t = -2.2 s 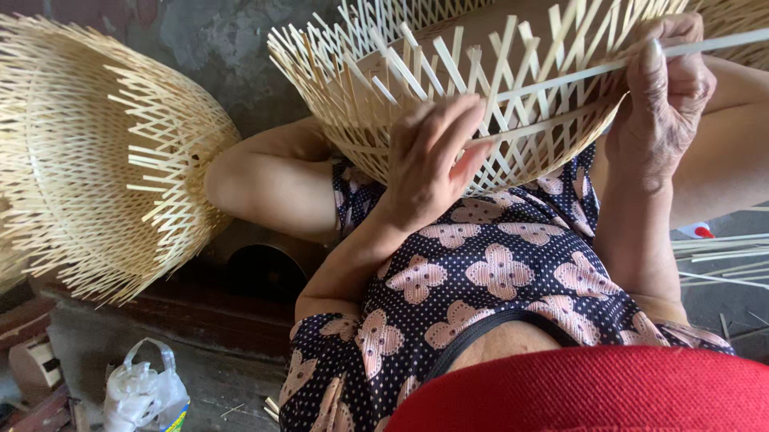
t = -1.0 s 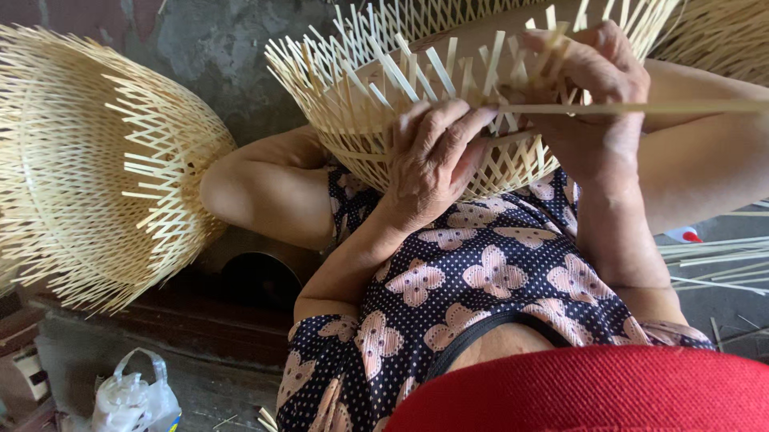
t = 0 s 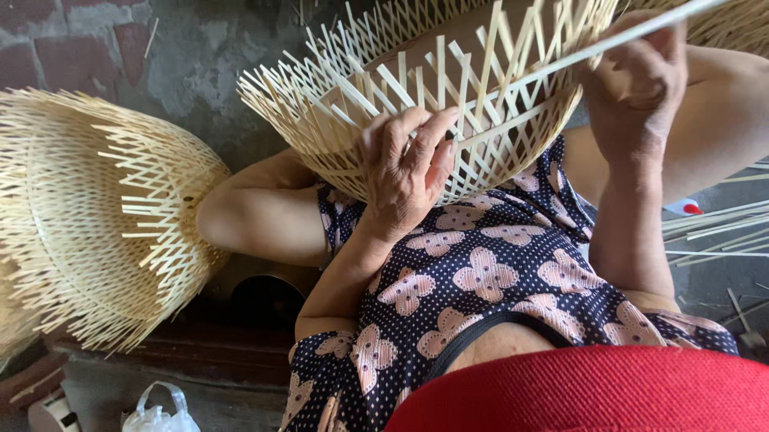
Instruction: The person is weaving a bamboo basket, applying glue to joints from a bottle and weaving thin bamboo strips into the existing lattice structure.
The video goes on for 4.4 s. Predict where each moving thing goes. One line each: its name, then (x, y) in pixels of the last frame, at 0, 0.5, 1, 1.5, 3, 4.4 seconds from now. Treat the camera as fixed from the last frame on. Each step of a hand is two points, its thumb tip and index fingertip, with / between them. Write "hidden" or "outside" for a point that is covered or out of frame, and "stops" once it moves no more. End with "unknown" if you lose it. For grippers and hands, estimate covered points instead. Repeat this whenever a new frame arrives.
unfinished woven bamboo basket: (439, 90) (439, 88) (424, 90) stops
long thin bamboo strip: (595, 50) (614, 81) (585, 50) (583, 47) (625, 18) (613, 39)
right hand: (564, 66)/(586, 52) (527, 60)/(531, 55) (585, 68)/(594, 55) (594, 50)/(620, 18) (468, 86)/(476, 62) (471, 121)/(485, 71)

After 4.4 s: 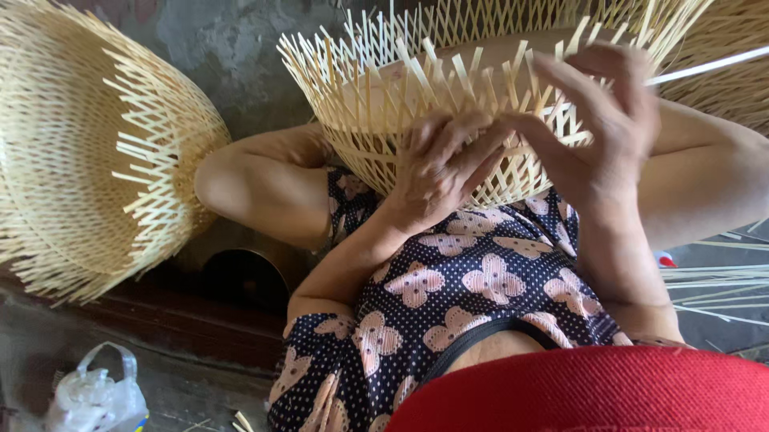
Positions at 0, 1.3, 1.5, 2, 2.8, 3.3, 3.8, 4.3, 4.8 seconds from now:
unfinished woven bamboo basket: (481, 86) (487, 92) (495, 94) (498, 88) (482, 88) (481, 87) (480, 81) (483, 82) (488, 87)
long thin bamboo strip: (667, 78) (639, 77) (648, 85) (657, 102) (616, 81) (699, 65) (683, 48) (690, 51) (683, 69)
left hand: (506, 146)/(509, 121) (307, 94)/(300, 82) (437, 133)/(445, 138) (498, 130)/(505, 100) (494, 129)/(504, 100) (491, 122)/(494, 115) (492, 126)/(502, 107) (498, 132)/(508, 110) (505, 140)/(506, 133)
right hand: (518, 128)/(547, 83) (698, 49)/(693, 44) (605, 81)/(604, 81) (560, 79)/(583, 67) (622, 69)/(641, 49) (586, 99)/(596, 86) (546, 90)/(562, 79) (545, 89)/(566, 55) (515, 96)/(533, 92)

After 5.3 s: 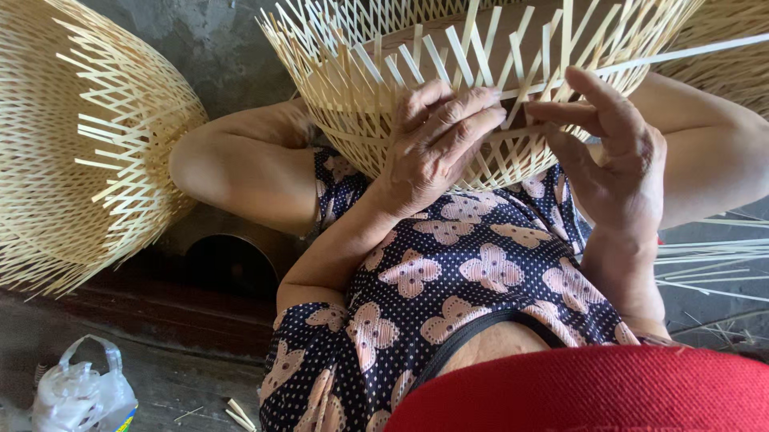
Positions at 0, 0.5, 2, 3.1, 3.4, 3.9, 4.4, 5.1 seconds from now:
long thin bamboo strip: (631, 64) (639, 61) (628, 91) (635, 155) (641, 127) (639, 139) (629, 107) (624, 69)
left hand: (494, 125)/(499, 112) (492, 122)/(492, 106) (342, 102)/(340, 98) (497, 122)/(504, 105) (494, 121)/(503, 105) (496, 123)/(506, 105) (497, 121)/(508, 94) (494, 117)/(508, 94)
right hand: (552, 135)/(580, 75) (570, 128)/(592, 76) (623, 63)/(628, 64) (533, 84)/(576, 73) (518, 80)/(553, 71) (514, 85)/(549, 88) (553, 129)/(570, 123) (556, 106)/(583, 66)

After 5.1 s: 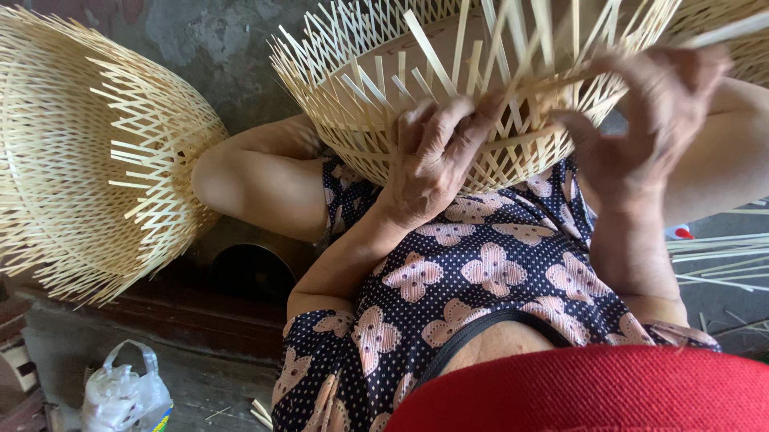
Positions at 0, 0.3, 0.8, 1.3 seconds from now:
unfinished woven bamboo basket: (471, 78) (471, 79) (484, 79) (487, 82)
long thin bamboo strip: (613, 66) (595, 64) (634, 64) (654, 104)
right hand: (547, 107)/(572, 65) (591, 95)/(616, 75) (648, 77)/(653, 71) (560, 68)/(579, 46)

